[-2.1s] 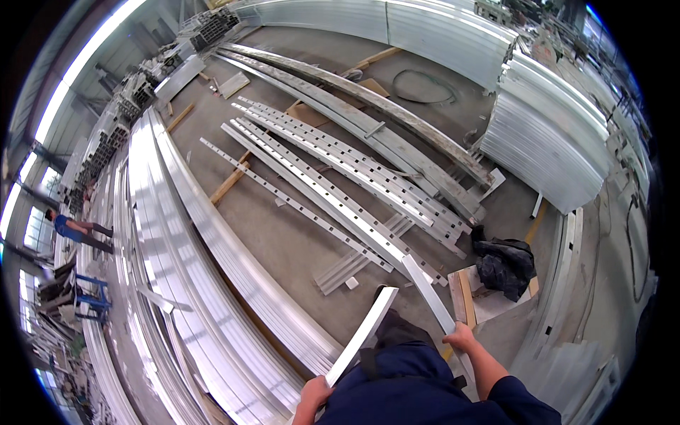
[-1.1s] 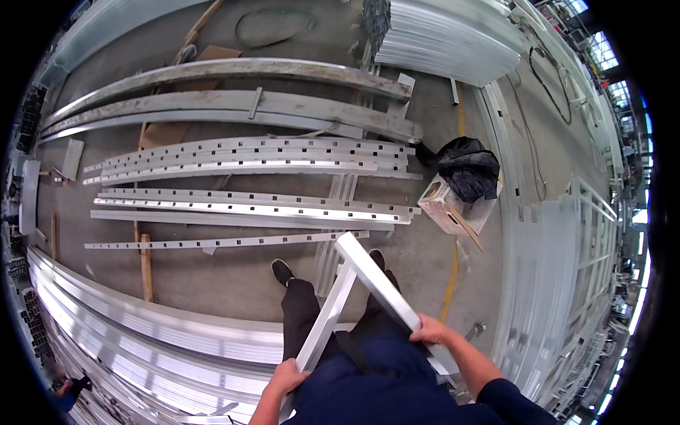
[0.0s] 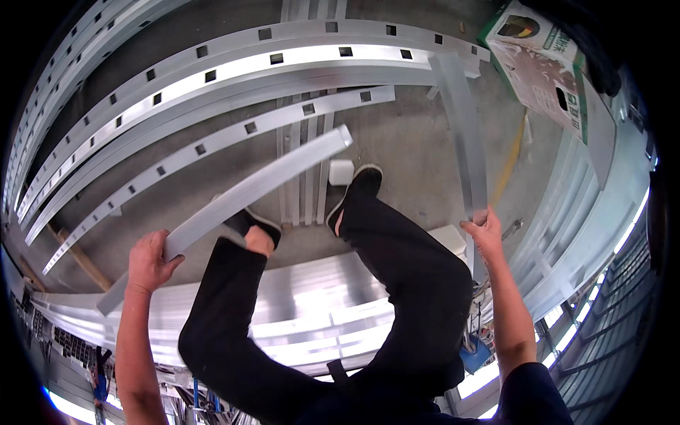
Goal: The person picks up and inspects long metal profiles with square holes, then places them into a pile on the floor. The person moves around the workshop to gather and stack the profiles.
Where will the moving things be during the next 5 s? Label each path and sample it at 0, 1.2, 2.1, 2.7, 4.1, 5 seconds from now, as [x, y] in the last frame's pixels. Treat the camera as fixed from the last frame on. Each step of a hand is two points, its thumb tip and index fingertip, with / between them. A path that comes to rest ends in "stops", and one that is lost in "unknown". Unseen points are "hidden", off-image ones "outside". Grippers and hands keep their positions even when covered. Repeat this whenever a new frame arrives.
short plain aluminum tube: [218, 210] [246, 135] [242, 138] [241, 141] [229, 142] [230, 141]
short plain aluminum tube: [471, 170] [440, 155] stops
left hand: [178, 260]/[166, 237] [200, 169]/[189, 149] [202, 168]/[198, 152] [204, 167]/[201, 151] [211, 145]/[206, 137] [211, 148]/[206, 137]
right hand: [463, 223]/[474, 206] [407, 123]/[413, 104] [398, 112]/[391, 93] [393, 127]/[385, 110] [382, 141]/[377, 96] [378, 141]/[375, 95]

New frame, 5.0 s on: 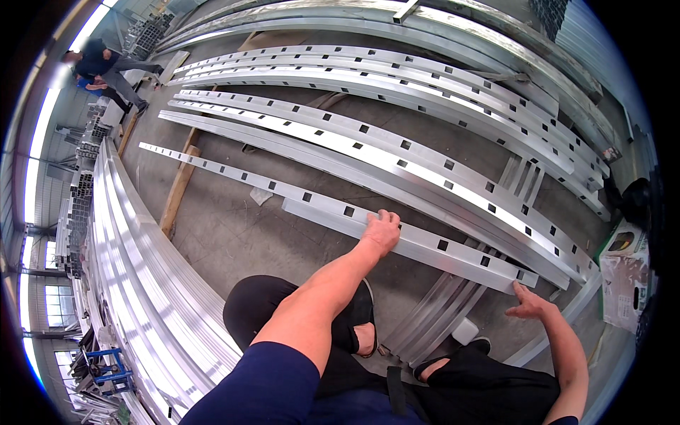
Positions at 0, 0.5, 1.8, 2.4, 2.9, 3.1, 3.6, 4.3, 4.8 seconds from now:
short plain aluminum tube: [404, 245] [402, 246] [415, 251] [420, 254] [427, 258] [426, 256] [406, 255] [388, 254] [388, 253]
left hand: [387, 237]/[389, 226] [385, 238]/[388, 228] [397, 247]/[402, 235] [404, 249]/[409, 236] [414, 255]/[420, 242] [411, 254]/[417, 242] [363, 255]/[375, 241] [336, 250]/[345, 236] [339, 250]/[348, 236]
right hand: [507, 315]/[519, 279] [508, 314]/[518, 279] [517, 314]/[528, 286] [521, 316]/[532, 286] [527, 316]/[540, 287] [522, 317]/[536, 288] [498, 306]/[510, 277] [482, 308]/[490, 276] [483, 310]/[493, 279]

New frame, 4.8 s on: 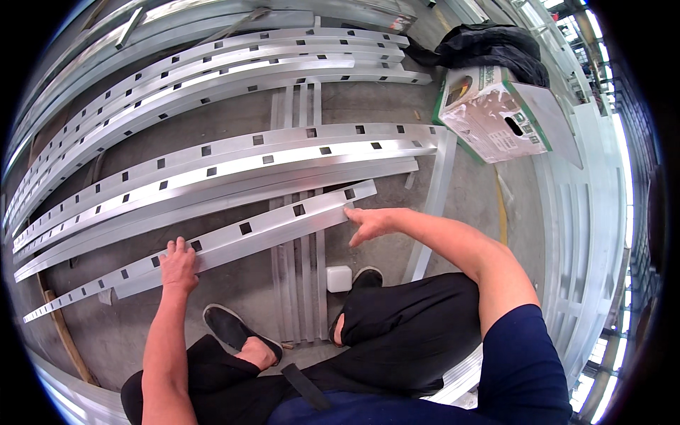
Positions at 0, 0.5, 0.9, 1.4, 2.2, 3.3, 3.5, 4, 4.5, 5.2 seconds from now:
short plain aluminum tube: [228, 252] [226, 253] [226, 249] [223, 247] [220, 257] [225, 257] [226, 257] [227, 255] [225, 258] [244, 253]
left hand: [191, 275]/[190, 257] [192, 271]/[191, 256] [202, 259]/[201, 245] [205, 254]/[203, 240] [190, 277]/[187, 262] [193, 279]/[191, 265] [193, 281]/[192, 264] [196, 273]/[194, 263] [197, 276]/[194, 261] [200, 283]/[196, 268]
right hand: [354, 247]/[350, 210] [356, 248]/[351, 208] [366, 246]/[364, 206] [369, 242]/[365, 203] [350, 246]/[344, 203] [353, 247]/[347, 205] [356, 245]/[345, 201] [372, 228]/[356, 196] [372, 228]/[358, 199] [431, 193]/[440, 161]

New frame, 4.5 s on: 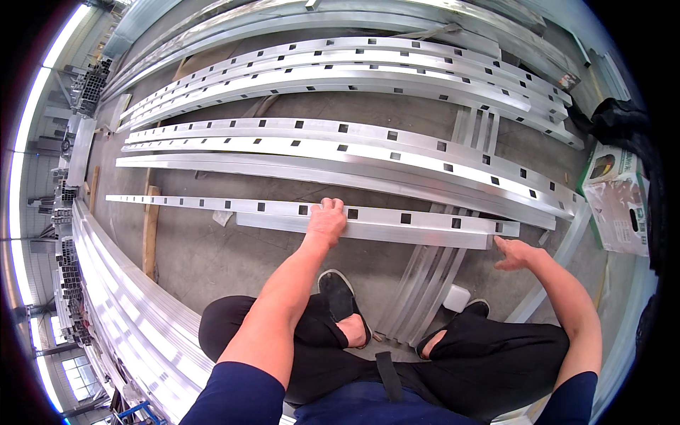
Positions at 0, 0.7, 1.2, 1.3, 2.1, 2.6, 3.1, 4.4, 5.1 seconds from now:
short plain aluminum tube: [365, 231] [387, 235] [411, 240] [408, 239] [407, 248] [406, 256] [410, 255] hidden hidden
short plain aluminum tube: [556, 266] [556, 266] [545, 291] [547, 288] [592, 314] [598, 291] [602, 304] hidden hidden
left hand: [331, 232]/[335, 219] [336, 239]/[340, 225] [378, 242]/[388, 228] [378, 241]/[390, 227] [376, 251]/[399, 222] [379, 252]/[398, 227] [371, 245]/[391, 220] [640, 255]/[630, 225] unknown
right hand: [498, 268]/[497, 237] [551, 262]/[569, 236] [511, 316]/[521, 319] [515, 316]/[522, 321] [570, 366]/[577, 360] [584, 339]/[588, 339] [581, 345]/[587, 340] unknown

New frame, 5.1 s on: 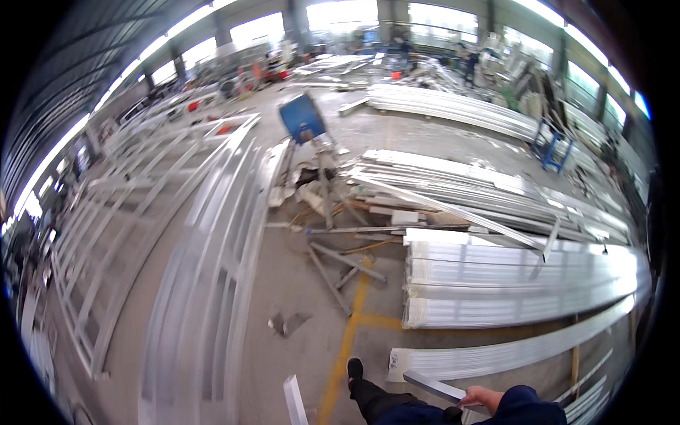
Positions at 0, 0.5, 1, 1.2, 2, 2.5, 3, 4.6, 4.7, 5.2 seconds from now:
short plain aluminum tube: [297, 409] [252, 263] [267, 191] [295, 179] [253, 167] [234, 176] [236, 184] [288, 128] [291, 120] [288, 100]
short plain aluminum tube: [452, 394] [370, 230] [340, 196] [289, 201] [244, 178] [231, 180] [233, 183] [285, 127] [287, 119] [286, 99]
left hand: outside [257, 335]/[247, 336] [243, 237]/[241, 231] [245, 222]/[250, 213] [232, 174]/[238, 181] [229, 177]/[226, 181] [233, 181]/[229, 187] [273, 127]/[277, 129] [276, 121]/[278, 121] [289, 102]/[284, 99]
right hand: [457, 406]/[466, 400] [373, 276]/[381, 269] [320, 205]/[322, 201] [268, 214]/[273, 211] [240, 176]/[241, 185] [287, 190]/[297, 192] [282, 190]/[288, 196] [299, 156]/[302, 162] [300, 155]/[303, 160] [326, 150]/[328, 155]

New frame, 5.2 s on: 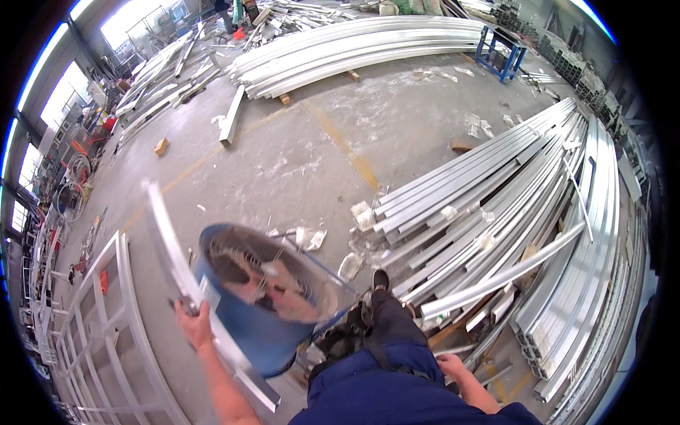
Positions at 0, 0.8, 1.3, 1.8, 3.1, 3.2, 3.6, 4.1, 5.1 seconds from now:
short plain aluminum tube: [193, 295] [177, 293] [169, 283] [159, 263] [200, 159] [195, 142] [158, 169] [150, 152] [111, 127]
short plain aluminum tube: [188, 301] hidden hidden hidden [205, 155] [199, 138] hidden hidden [185, 76]
left hand: [204, 303]/[181, 299] [202, 317]/[189, 321] [203, 319]/[189, 325] [220, 322]/[199, 328] [206, 159]/[202, 177] [200, 143]/[195, 155] [176, 130]/[177, 135] [156, 130]/[162, 141] [121, 128]/[118, 135]
right hand: [433, 364]/[434, 362] [470, 282]/[468, 280] [456, 257]/[455, 259] [412, 194]/[415, 196] [244, 117]/[241, 114] [222, 118]/[211, 114] [192, 112]/[186, 119] [179, 113]/[175, 118] [188, 72]/[191, 69]

